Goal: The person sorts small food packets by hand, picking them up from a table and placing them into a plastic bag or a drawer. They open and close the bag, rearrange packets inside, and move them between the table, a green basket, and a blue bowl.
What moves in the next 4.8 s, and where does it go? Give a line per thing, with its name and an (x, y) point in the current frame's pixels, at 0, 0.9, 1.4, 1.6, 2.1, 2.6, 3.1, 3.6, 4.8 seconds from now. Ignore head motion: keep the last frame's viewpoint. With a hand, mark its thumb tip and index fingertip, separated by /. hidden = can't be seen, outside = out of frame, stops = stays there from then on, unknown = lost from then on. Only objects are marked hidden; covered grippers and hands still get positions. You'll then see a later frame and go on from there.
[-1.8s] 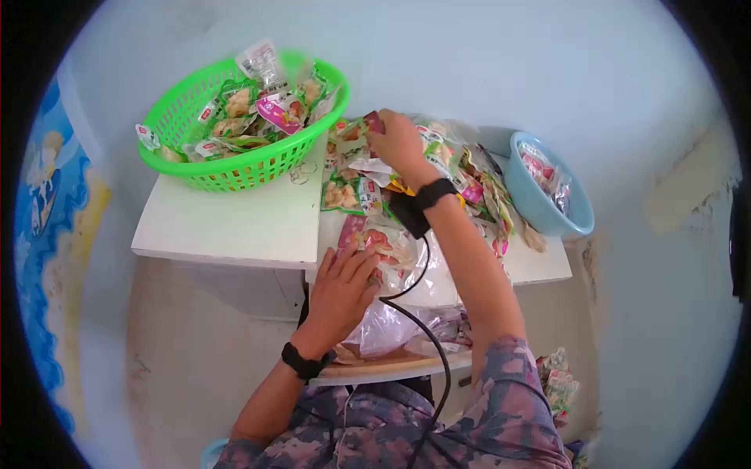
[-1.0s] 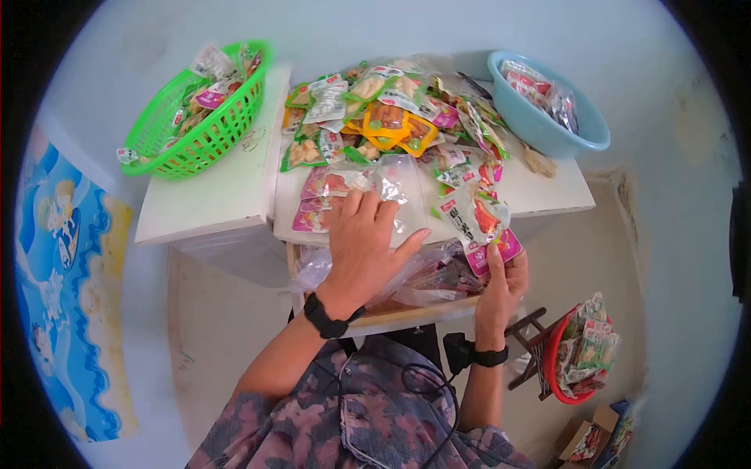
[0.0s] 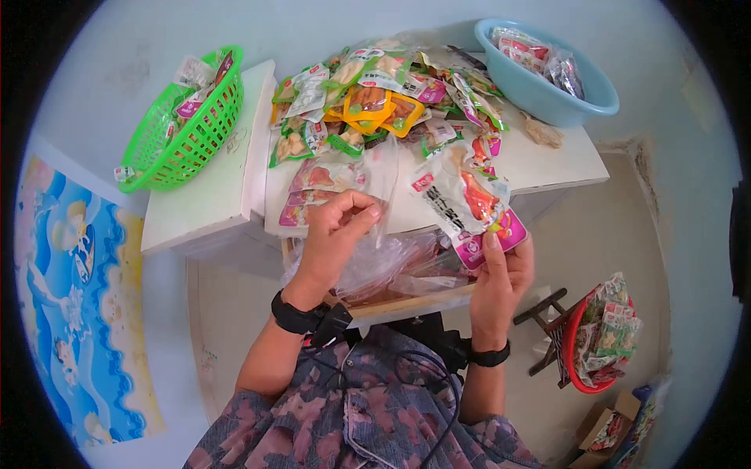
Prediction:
pink and white snack packet: (469, 205) (441, 232) (387, 207) (397, 210) (323, 212) (305, 221) (321, 213) (327, 196) (327, 196)
clear zip bag with pink packets: (340, 190) (339, 193) (336, 192) (329, 190) (333, 210) (341, 213) (347, 204) (356, 191) (309, 191)
left hand: (375, 210)/(377, 212) (379, 224)/(374, 213) (373, 236)/(371, 218) (356, 227)/(351, 211) (375, 257)/(373, 238) (305, 256)/(279, 207) (317, 246)/(314, 198) (322, 232)/(320, 181) (319, 230)/(308, 191)
right hand: (492, 232)/(497, 219) (450, 246)/(453, 236) (405, 220)/(404, 205) (400, 214)/(400, 200) (343, 239)/(340, 221) (324, 219)/(341, 242) (358, 214)/(365, 229) (408, 210)/(404, 217) (290, 111)/(295, 93)

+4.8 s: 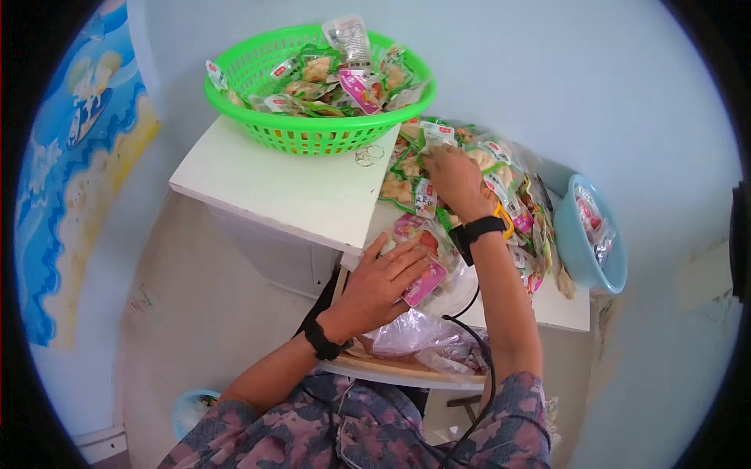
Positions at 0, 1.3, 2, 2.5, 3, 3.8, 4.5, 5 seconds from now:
pink and white snack packet: hidden (519, 332) (500, 338) (499, 346) (502, 328) (451, 261) (434, 244) (437, 243)
clear zip bag with pink packets: (425, 260) (461, 285) (466, 288) (476, 291) (487, 291) (447, 268) (427, 258) (447, 265)
left hand: (411, 296)/(429, 262) (462, 331)/(467, 293) (481, 331)/(489, 309) (474, 287)/(471, 287) (487, 314)/(495, 309) (479, 312)/(486, 305) (471, 320)/(481, 303) (422, 308)/(444, 252)
right hand: (424, 162)/(433, 147) (542, 350)/(535, 341) (522, 350)/(516, 341) (522, 356)/(516, 350) (522, 333)/(515, 328) (480, 283)/(477, 273) (453, 254)/(461, 265) (492, 272)/(487, 276)

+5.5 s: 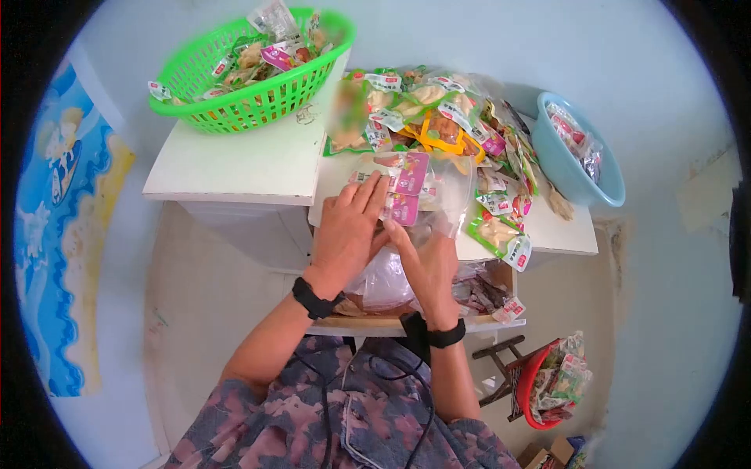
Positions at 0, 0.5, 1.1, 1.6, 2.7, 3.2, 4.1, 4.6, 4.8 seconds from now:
pink and white snack packet: (397, 175) (390, 183) (422, 217) (436, 210) (450, 197) (450, 195) (447, 198) stops
clear zip bag with pink packets: (411, 193) (417, 186) (420, 196) (412, 191) (422, 178) (421, 175) (427, 170) (422, 168) (422, 166)
left hand: (386, 231)/(384, 180) (378, 242)/(364, 182) (414, 239)/(408, 180) (416, 222)/(413, 185) (419, 207)/(421, 185) (420, 205)/(421, 177) (407, 108)/(412, 113) (398, 105)/(404, 109) (393, 102)/(401, 103)
right hand: (389, 224)/(422, 211) (429, 197)/(449, 174) (449, 214)/(468, 156) (434, 224)/(445, 183) (448, 218)/(447, 177) (444, 209)/(450, 174) (497, 126)/(487, 123) stops

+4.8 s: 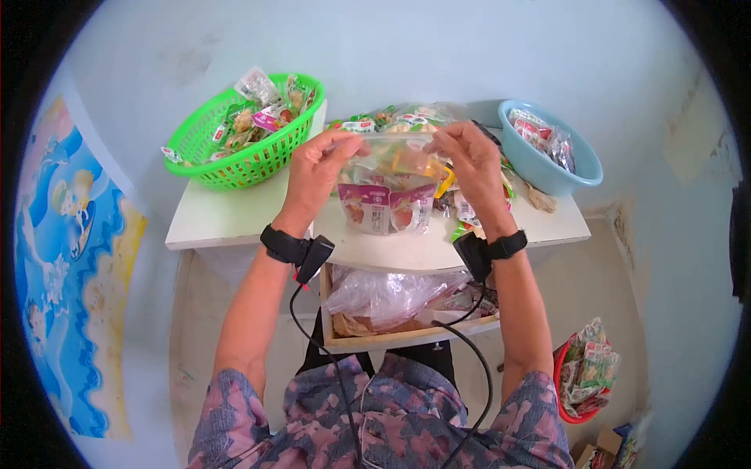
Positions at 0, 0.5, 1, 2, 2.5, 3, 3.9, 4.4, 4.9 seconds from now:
clear zip bag with pink packets: (388, 188) (385, 192) (382, 187) (388, 188) (390, 191) (391, 188) (391, 205) (391, 208) (390, 201)
left hand: (356, 142)/(363, 142) (359, 149)/(364, 148) (359, 151)/(361, 148) (343, 153)/(337, 149) (361, 167)/(369, 156) (354, 159)/(364, 155) (354, 171)/(366, 148) (355, 181)/(360, 183) (369, 198)/(367, 183)
right hand: (440, 136)/(437, 141) (392, 148)/(392, 131) (422, 147)/(421, 142) (432, 148)/(431, 143) (433, 152)/(431, 145) (437, 154)/(439, 169) (432, 172)/(438, 175) (438, 185)/(425, 187) (447, 184)/(432, 178)

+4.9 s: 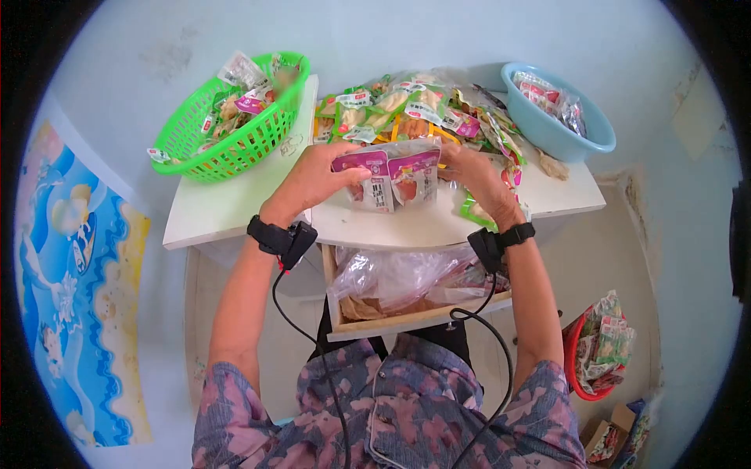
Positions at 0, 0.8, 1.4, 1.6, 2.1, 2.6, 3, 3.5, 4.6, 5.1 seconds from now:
pink and white snack packet: (413, 177) (413, 166) (411, 163) (407, 163) (443, 126) (560, 62) (573, 82) (536, 93) hidden hidden
clear zip bag with pink packets: (390, 176) (396, 173) (394, 174) (392, 174) (422, 132) (544, 63) (558, 82) (527, 95) (534, 92) (534, 92)
left hand: (366, 175)/(363, 158) (405, 182)/(392, 148) (402, 179)/(392, 160) (404, 179)/(386, 159) (426, 113)/(412, 110) (554, 52)/(537, 49) (570, 72)/(552, 68) (527, 79)/(512, 75) (552, 59)/(532, 38) (355, 183)/(364, 174)
right hand: (451, 154)/(434, 148) (404, 184)/(407, 157) (405, 188)/(405, 160) (406, 191)/(420, 170) (435, 231)/(443, 212) (441, 253)/(438, 227) (438, 265)/(434, 240) (438, 266)/(431, 240) (434, 259)/(427, 234) (435, 252)/(431, 233)

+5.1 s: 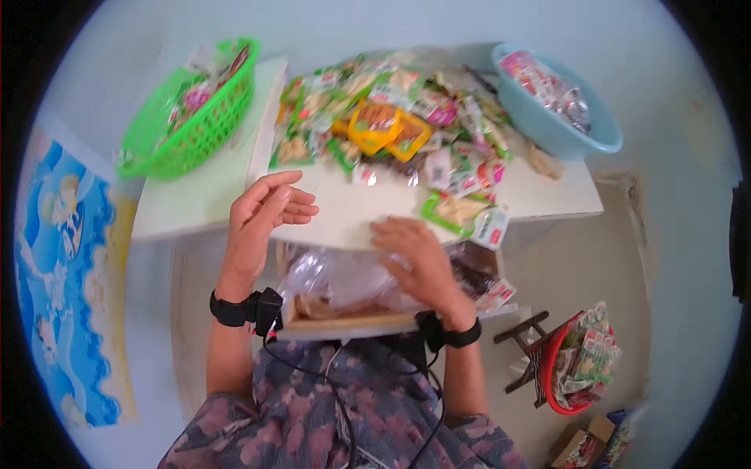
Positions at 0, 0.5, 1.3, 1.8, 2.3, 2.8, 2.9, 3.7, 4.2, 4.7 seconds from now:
empty clear zip bag: (334, 276) (321, 275) (255, 268) (333, 239) (334, 265) (325, 257) (325, 263) (307, 214) stops
left hand: (284, 185)/(301, 172) (286, 281)/(279, 258) (168, 255)/(177, 243) (280, 275)/(263, 226) (292, 282)/(305, 261) (259, 241)/(271, 238) (263, 246)/(275, 249) (353, 233)/(350, 228) (336, 225)/(340, 228) (337, 226)/(333, 224)
right hand: (385, 259)/(379, 238) (375, 288)/(373, 270) (345, 275)/(346, 268) (360, 261)/(354, 252) (386, 259)/(377, 255) (399, 251)/(389, 252) (397, 251)/(390, 255) (353, 241)/(359, 233) (340, 237)/(348, 232) (336, 241)/(338, 239)

